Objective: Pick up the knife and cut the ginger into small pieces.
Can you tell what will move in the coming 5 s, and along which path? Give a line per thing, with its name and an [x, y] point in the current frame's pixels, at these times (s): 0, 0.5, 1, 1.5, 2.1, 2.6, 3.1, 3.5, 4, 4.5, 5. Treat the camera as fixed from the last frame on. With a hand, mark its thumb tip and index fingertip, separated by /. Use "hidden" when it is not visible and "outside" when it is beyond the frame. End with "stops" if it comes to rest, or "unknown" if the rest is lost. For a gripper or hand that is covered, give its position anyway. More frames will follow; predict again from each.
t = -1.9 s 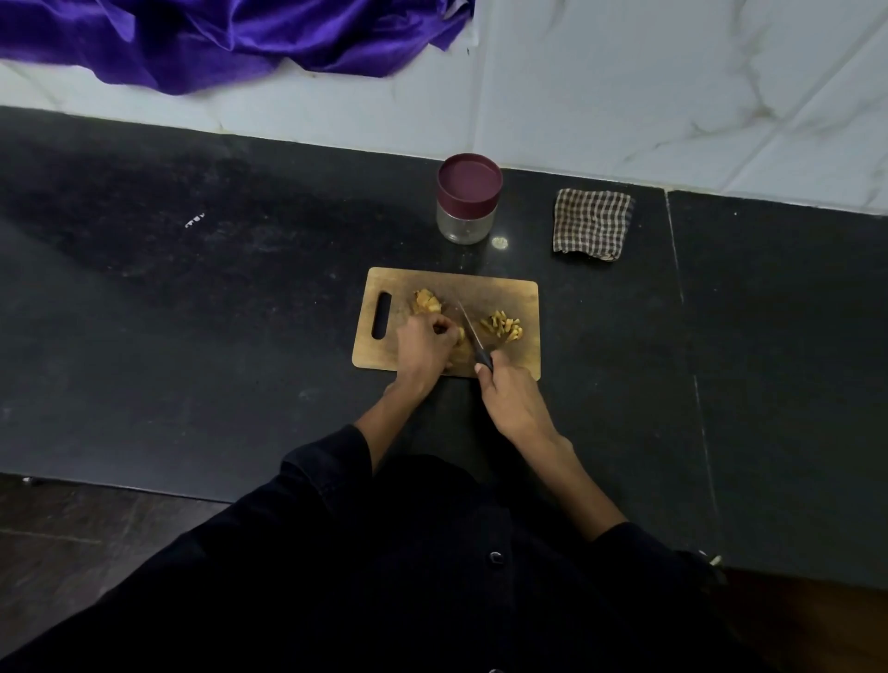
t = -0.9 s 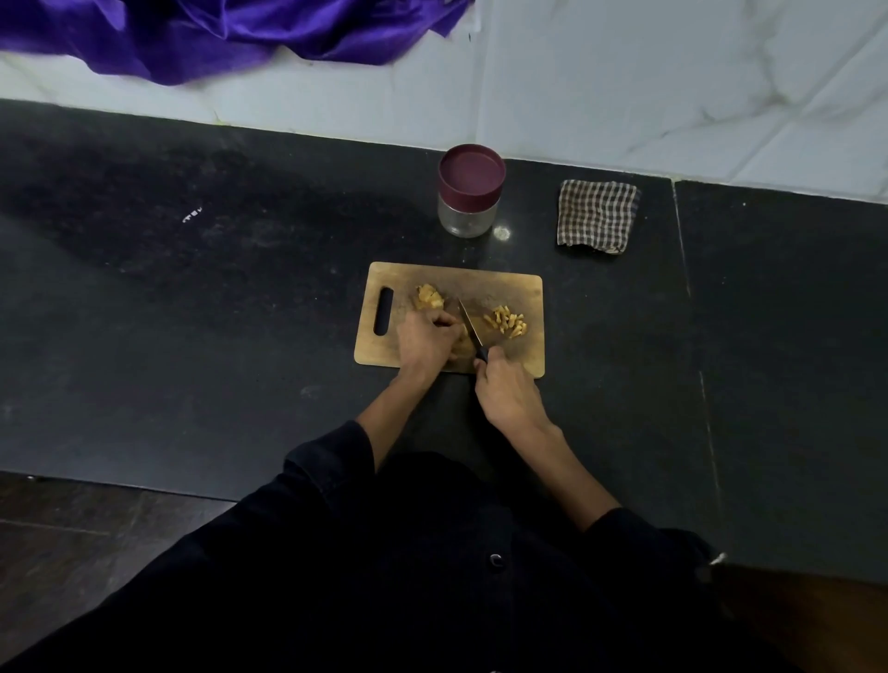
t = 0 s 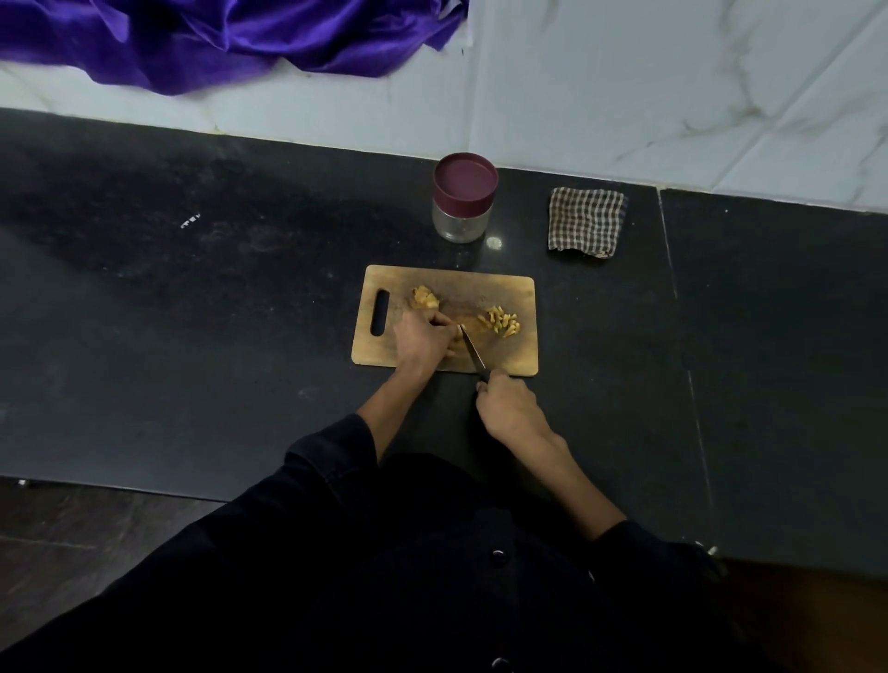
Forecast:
small black-handled knife: [479, 364] [495, 362] [493, 360] [482, 359] [471, 349] [476, 366] [474, 353] [473, 351] [470, 349] stops
right hand: [481, 379]/[486, 387] [493, 374]/[490, 381] [491, 375]/[487, 381] [479, 374]/[480, 388] [472, 368]/[479, 370] [477, 385]/[485, 390] [472, 370]/[478, 380] [471, 368]/[479, 378] [470, 367]/[478, 374] stops

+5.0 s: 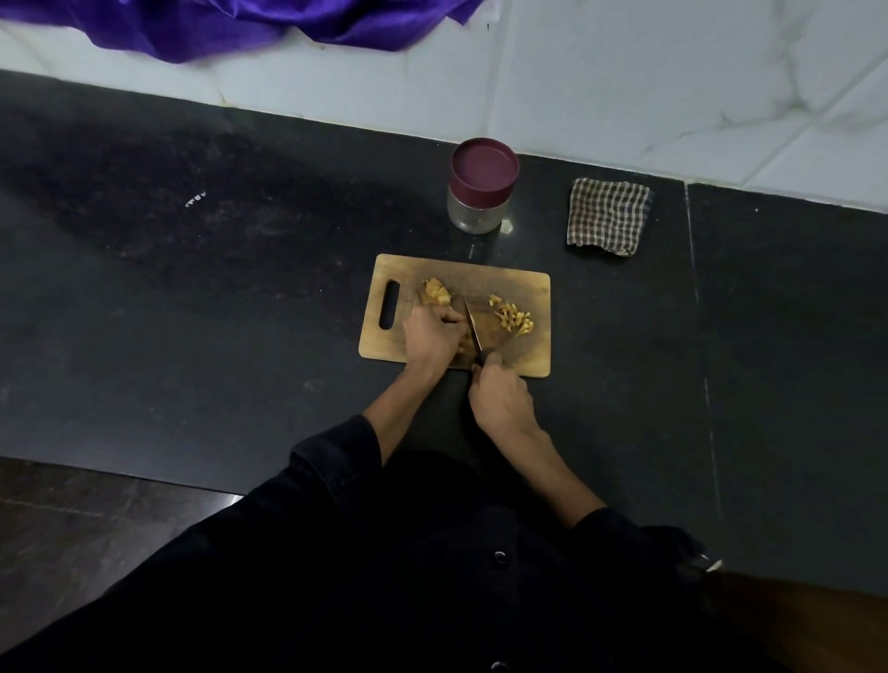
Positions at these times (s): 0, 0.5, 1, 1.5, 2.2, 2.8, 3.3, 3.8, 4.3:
small black-handled knife: [477, 343] [482, 362] [494, 350] [495, 355] [519, 351] [522, 350] [525, 352] [523, 351] [507, 340]
left hand: [463, 324]/[466, 322] [462, 325]/[464, 320] [454, 322]/[457, 316] [454, 326]/[452, 318] [484, 334]/[510, 305] [480, 319]/[507, 303] [481, 329]/[504, 304] [485, 329]/[514, 307] [396, 320]/[405, 293]
right hand: [476, 365]/[485, 368] [480, 382]/[488, 383] [487, 366]/[491, 374] [494, 371]/[499, 376] [514, 359]/[521, 361] [516, 361]/[525, 359] [522, 361]/[529, 360] [517, 363]/[525, 363] [502, 352]/[505, 355]

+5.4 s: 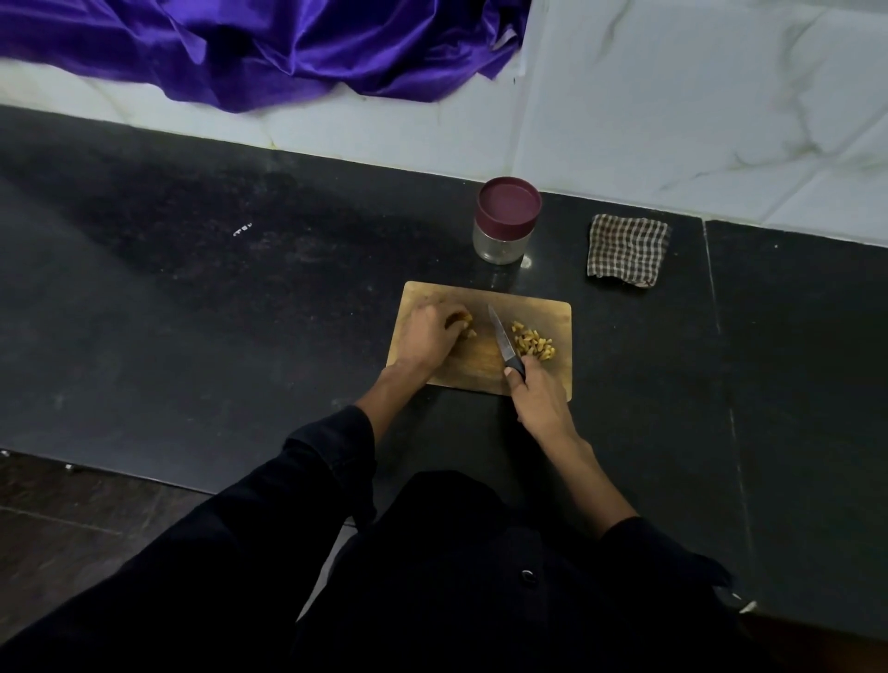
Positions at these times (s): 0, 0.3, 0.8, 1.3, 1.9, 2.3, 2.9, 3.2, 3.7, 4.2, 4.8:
ginger piece: [465, 326] [477, 333] [483, 346] [485, 349] [486, 347] [484, 346] [488, 350] stops
left hand: [463, 321]/[468, 314] [478, 333]/[478, 330] [470, 342]/[476, 334] [482, 357]/[487, 337] [482, 354]/[485, 338] [477, 348]/[473, 333] [488, 356]/[491, 336] [486, 355]/[492, 337] [484, 353]/[487, 334] [479, 354]/[487, 347] [479, 351]/[488, 356]

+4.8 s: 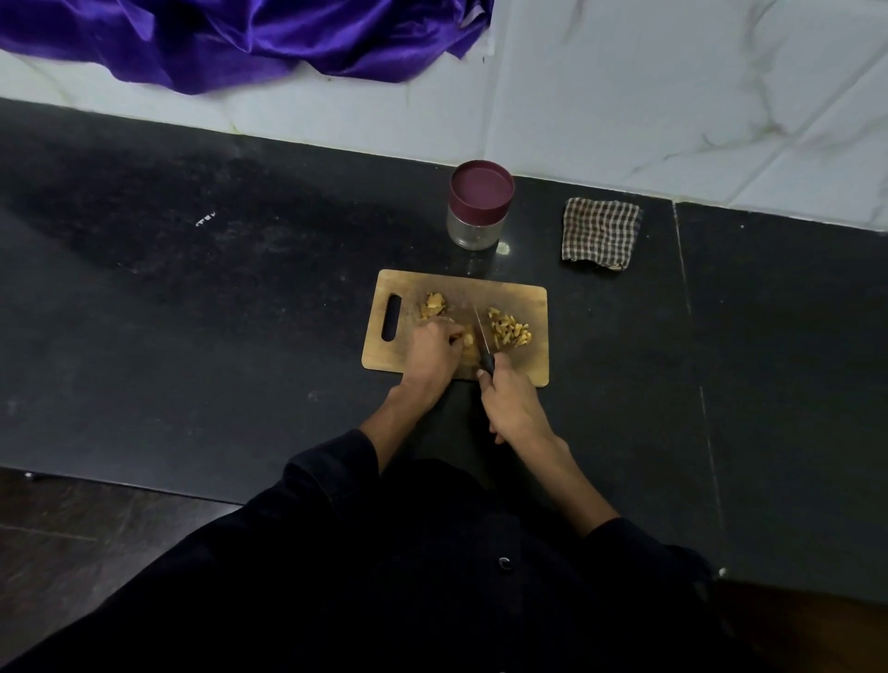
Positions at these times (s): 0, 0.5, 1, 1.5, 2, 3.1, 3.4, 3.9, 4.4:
small black-handled knife: [486, 350] [478, 349] [476, 360] [489, 358] [476, 355] [475, 358] [474, 354] [477, 379] [480, 361]
right hand: [481, 368]/[486, 372] [473, 371]/[481, 377] [478, 389]/[480, 385] [480, 381]/[487, 390] [471, 380]/[481, 383] [467, 382]/[477, 387] [470, 381]/[477, 385] [473, 412]/[482, 413] [471, 382]/[479, 391]

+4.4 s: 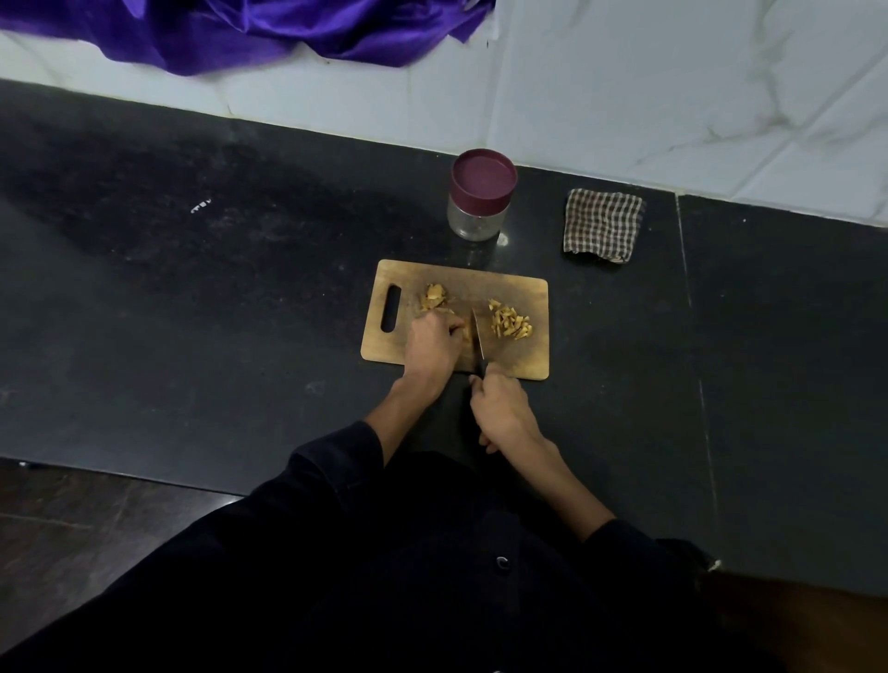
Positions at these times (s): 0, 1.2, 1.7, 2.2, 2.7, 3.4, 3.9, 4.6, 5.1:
small black-handled knife: [480, 354] [492, 352] [480, 351] [475, 348] [476, 358] [465, 362] [492, 361] [510, 348] [521, 357]
left hand: [455, 331]/[462, 331] [449, 330]/[459, 324] [450, 335]/[450, 314] [457, 332]/[466, 330] [457, 333]/[465, 333] [434, 331]/[439, 326] [436, 333]/[439, 324] [464, 327]/[487, 296] [435, 307]/[447, 284]
right hand: [471, 375]/[479, 384] [482, 376]/[489, 385] [474, 376]/[482, 383] [474, 380]/[482, 379] [473, 392]/[481, 387] [469, 388]/[477, 393] [489, 382]/[495, 386] [510, 369]/[519, 362] [520, 368]/[526, 366]

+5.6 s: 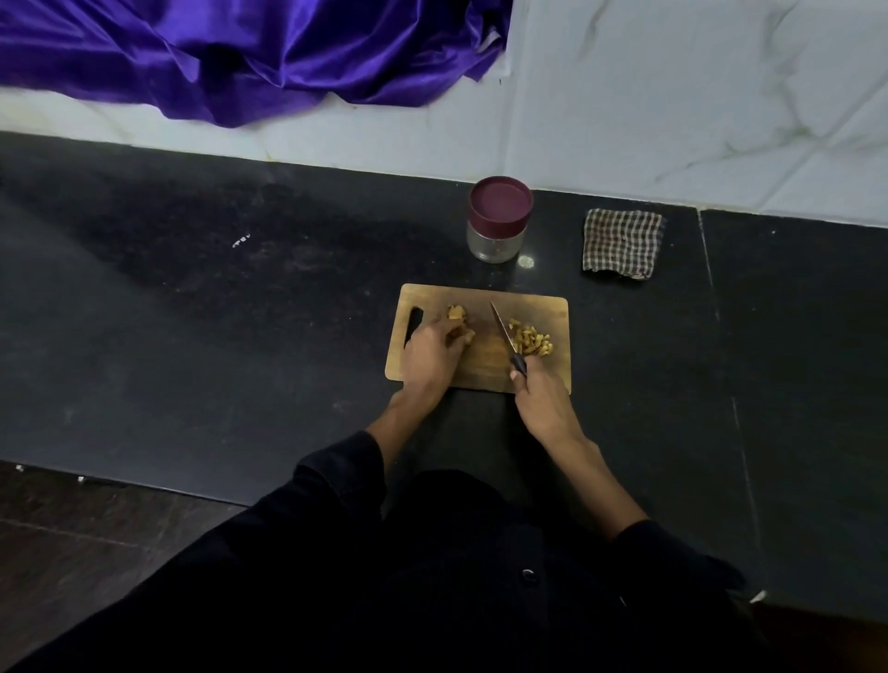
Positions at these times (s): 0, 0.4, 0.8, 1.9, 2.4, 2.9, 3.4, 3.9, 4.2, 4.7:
small black-handled knife: [512, 347] [514, 347] [515, 347] [499, 365] [499, 381] [503, 386] [498, 381] [501, 391] [517, 379] [496, 380]
ginger piece: [465, 333] [467, 338] [480, 352] stops
left hand: [466, 337]/[463, 329] [469, 343]/[464, 329] [478, 347]/[480, 345] [475, 360]/[479, 348] stops
right hand: [514, 369]/[514, 368] [513, 368]/[514, 367] [513, 368]/[514, 368] [496, 382]/[504, 390] [500, 406]/[508, 408] [505, 412]/[511, 413] [497, 402]/[505, 408] [502, 419]/[510, 424] [509, 404]/[518, 409] [494, 401]/[504, 408]

